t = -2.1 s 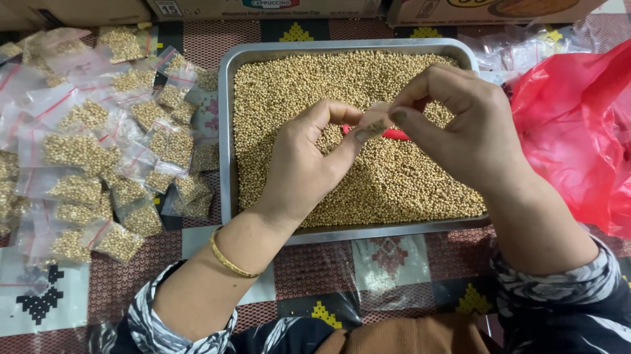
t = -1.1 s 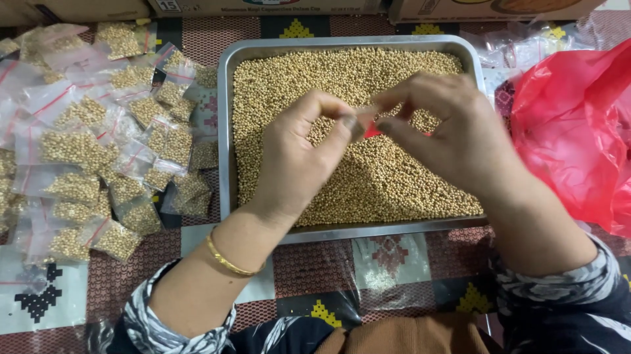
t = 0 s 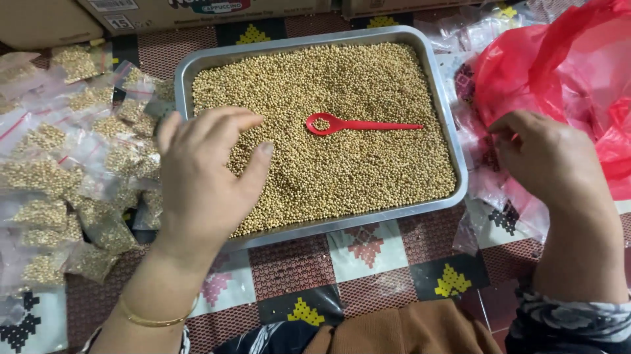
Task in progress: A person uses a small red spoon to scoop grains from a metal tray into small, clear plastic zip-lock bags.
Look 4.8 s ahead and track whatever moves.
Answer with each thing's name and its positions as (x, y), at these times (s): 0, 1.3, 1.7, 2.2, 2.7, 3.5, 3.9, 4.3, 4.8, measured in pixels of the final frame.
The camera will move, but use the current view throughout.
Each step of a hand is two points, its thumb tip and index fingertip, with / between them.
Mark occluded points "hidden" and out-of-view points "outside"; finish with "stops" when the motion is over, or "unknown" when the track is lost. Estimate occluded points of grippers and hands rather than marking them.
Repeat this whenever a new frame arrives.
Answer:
larger clear zip-lock bag: hidden (521, 122) (351, 127) (221, 134) (248, 132) (270, 143) (271, 148) (272, 149) (276, 140)
small clear zip-lock bag: hidden hidden (376, 157) (273, 207) (266, 205) stops
small clear zip-lock bag: hidden hidden (375, 160) (267, 209) (251, 185) stops
small clear zip-lock bag: hidden hidden (381, 164) (272, 213) (287, 206) stops
left hand: (273, 145)/(262, 121) (306, 175)/(303, 154) (297, 169)/(280, 115) (174, 123)/(171, 115) (217, 138)/(208, 131) (276, 167)/(251, 113) (287, 170)/(262, 115) (286, 166)/(262, 121) (258, 154)/(258, 149)
right hand: (495, 133)/(500, 129) (543, 124)/(532, 104) (395, 132)/(373, 152) (284, 215)/(268, 198) (286, 142)/(283, 137) (297, 144)/(303, 145) (292, 151)/(299, 153) (299, 143)/(293, 140) (298, 140)/(294, 130)

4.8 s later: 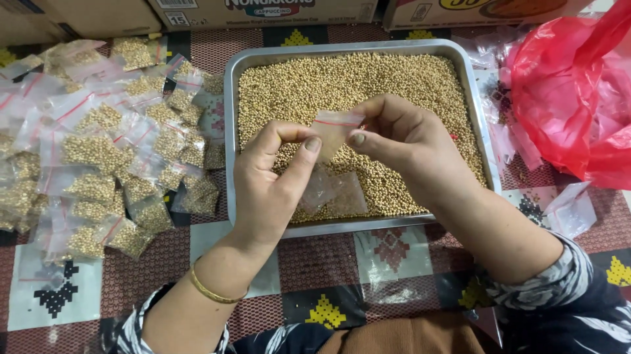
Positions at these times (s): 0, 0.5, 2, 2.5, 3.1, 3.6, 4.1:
red plastic spoon: (389, 128) (389, 128) (378, 129) (382, 115) (392, 136) (386, 125) (362, 136)
larger clear zip-lock bag: (333, 133) (338, 150) (319, 144) (317, 141) (317, 144) (320, 150) (322, 155)
left hand: (315, 145)/(315, 141) (330, 156)/(331, 135) (338, 165)/(314, 114) (336, 165)/(314, 115) (335, 167)/(312, 117) (335, 163)/(318, 121) (340, 165)/(320, 123)
right hand: (356, 135)/(351, 124) (350, 152)/(354, 148) (389, 130)/(384, 112) (406, 115)/(408, 108) (388, 141)/(379, 136) (406, 124)/(397, 121) (389, 135)/(372, 133)

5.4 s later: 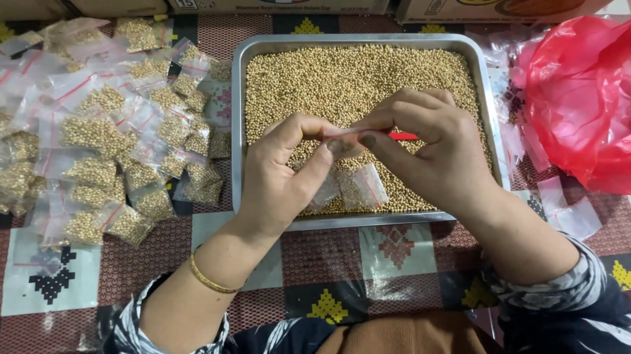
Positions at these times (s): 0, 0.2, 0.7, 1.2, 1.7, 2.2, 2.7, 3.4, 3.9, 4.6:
larger clear zip-lock bag: (345, 143) (348, 146) (349, 154) (347, 144) (341, 153) (137, 77) (122, 101) stops
small clear zip-lock bag: (324, 192) (324, 192) (324, 192) (324, 192) (324, 192) (324, 192) (327, 185) (334, 163) (354, 128) (333, 132)
left hand: (338, 147)/(341, 137) (343, 152)/(347, 145) (336, 150)/(341, 146) (338, 148)/(330, 144) (338, 156)/(340, 150) (122, 58)/(114, 53) (257, 89)/(253, 77) (289, 114)/(289, 106) (357, 169)/(351, 103) (350, 155)/(337, 110)
right hand: (365, 140)/(363, 130) (365, 141)/(364, 136) (360, 151)/(364, 144) (370, 143)/(374, 139) (361, 152)/(370, 151) (352, 173)/(355, 154) (340, 174)/(340, 168) (348, 152)/(348, 146) (375, 118)/(375, 108) (373, 135)/(373, 121)

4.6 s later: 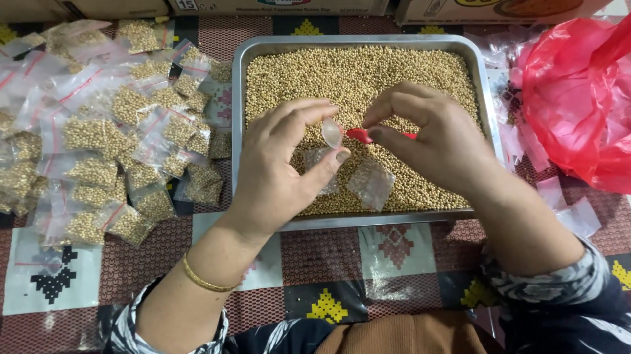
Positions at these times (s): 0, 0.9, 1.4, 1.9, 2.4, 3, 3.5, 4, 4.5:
red plastic spoon: (389, 136) (392, 105) (409, 87) (394, 116) (379, 121) (394, 113) (381, 133) stops
small clear zip-lock bag: (331, 134) (320, 127) (319, 127) (322, 132) (326, 139) (330, 132) (340, 132) (339, 137) (338, 139)
left hand: (349, 156)/(336, 112) (333, 148)/(317, 106) (331, 148)/(316, 107) (332, 151)/(319, 111) (338, 150)/(325, 119) (345, 151)/(328, 117) (346, 149)/(339, 121) (321, 132)/(327, 127) (325, 137)/(328, 133)
right hand: (372, 137)/(371, 122) (410, 100)/(411, 96) (430, 94)/(408, 90) (399, 124)/(381, 116) (409, 122)/(381, 118) (411, 116)/(390, 102) (360, 146)/(363, 137) (357, 137)/(360, 132) (358, 140)/(357, 133)

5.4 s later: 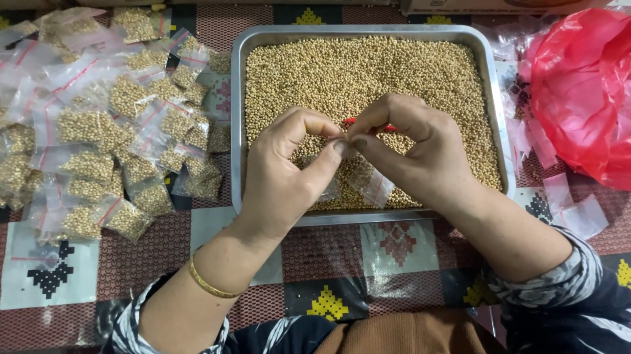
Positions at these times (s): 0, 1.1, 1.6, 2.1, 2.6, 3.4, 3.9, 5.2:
small clear zip-lock bag: (347, 147) (292, 112) (249, 105) (208, 98) stops
small clear zip-lock bag: (324, 181) (324, 181) (324, 181) (324, 181) (344, 138) (353, 143) (347, 157) (329, 132)
left hand: (343, 147)/(338, 143) (291, 109)/(283, 119) (184, 85)/(178, 61) (295, 140)/(314, 123) (318, 140)/(329, 126) (340, 148)/(340, 133) (331, 149)/(329, 147) (338, 147)/(329, 126)
right hand: (356, 144)/(357, 139) (347, 149)/(343, 141) (349, 180)/(319, 179) (354, 149)/(340, 152) (353, 142)/(340, 138) (351, 149)/(356, 146) (357, 150)/(342, 128) (394, 140)/(399, 123)

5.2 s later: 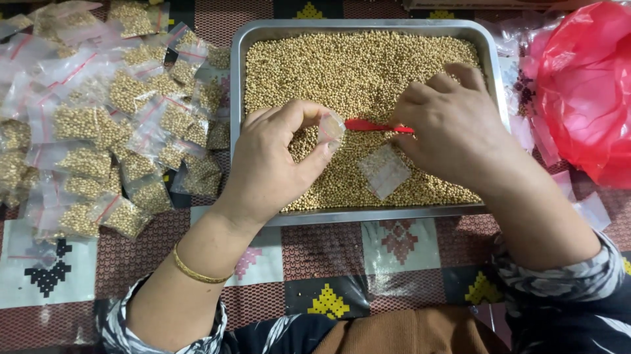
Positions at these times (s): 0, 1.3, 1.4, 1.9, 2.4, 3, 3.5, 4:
red plastic spoon: (385, 127) (397, 114) (397, 113) (384, 123) (403, 106) (394, 133) stops
small clear zip-lock bag: (330, 130) (320, 128) (321, 128) (329, 135) (329, 128) (337, 135) (344, 137) (347, 137)
left hand: (339, 145)/(330, 124) (320, 139)/(317, 116) (321, 138)/(315, 116) (331, 144)/(327, 125) (336, 135)/(326, 127) (357, 150)/(332, 130) (352, 155)/(349, 133) (342, 142)/(346, 136)
right hand: (396, 138)/(401, 120) (405, 124)/(395, 113) (407, 120)/(401, 103) (405, 127)/(390, 116) (425, 105)/(410, 91) (365, 130)/(371, 124) (370, 134)/(381, 125) (373, 136)/(373, 126)

